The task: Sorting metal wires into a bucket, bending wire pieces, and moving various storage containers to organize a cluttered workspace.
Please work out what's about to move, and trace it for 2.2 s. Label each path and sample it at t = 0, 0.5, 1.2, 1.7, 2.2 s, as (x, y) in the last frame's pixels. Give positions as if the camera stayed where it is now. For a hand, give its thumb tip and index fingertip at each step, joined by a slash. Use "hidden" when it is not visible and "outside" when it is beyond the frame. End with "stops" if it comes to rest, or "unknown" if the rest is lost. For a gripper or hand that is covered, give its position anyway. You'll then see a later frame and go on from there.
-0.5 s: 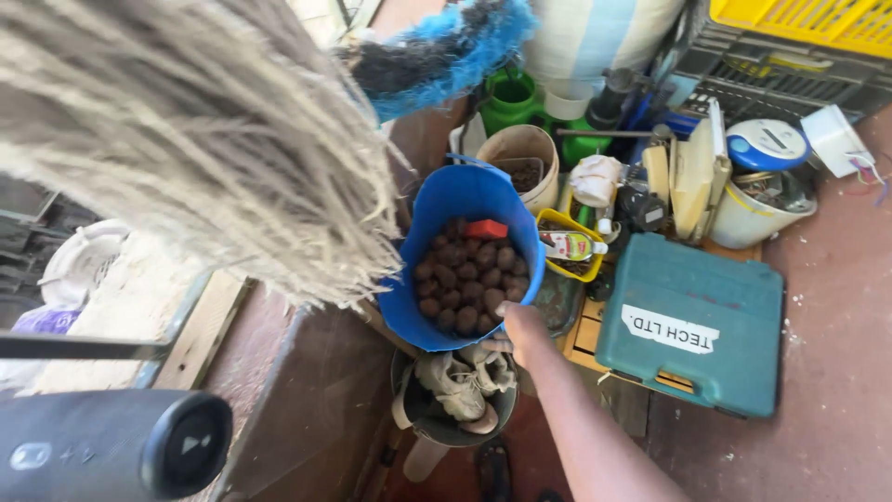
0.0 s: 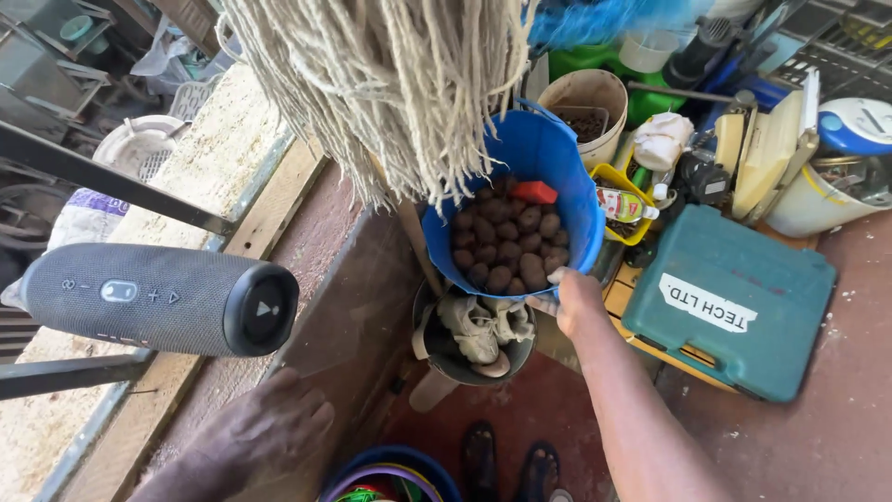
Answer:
blue bucket of potatoes: (511, 209) (506, 213) (510, 209) (510, 217) (477, 246)
left hand: (313, 414)/(310, 426) (316, 418)/(316, 419) (290, 407)/(297, 427) (328, 406)/(307, 424) (357, 425)/(362, 422)
right hand: (553, 277)/(548, 268) (548, 255)/(560, 260) (559, 256)/(585, 262) (557, 254)/(565, 259) (580, 467)/(584, 484)

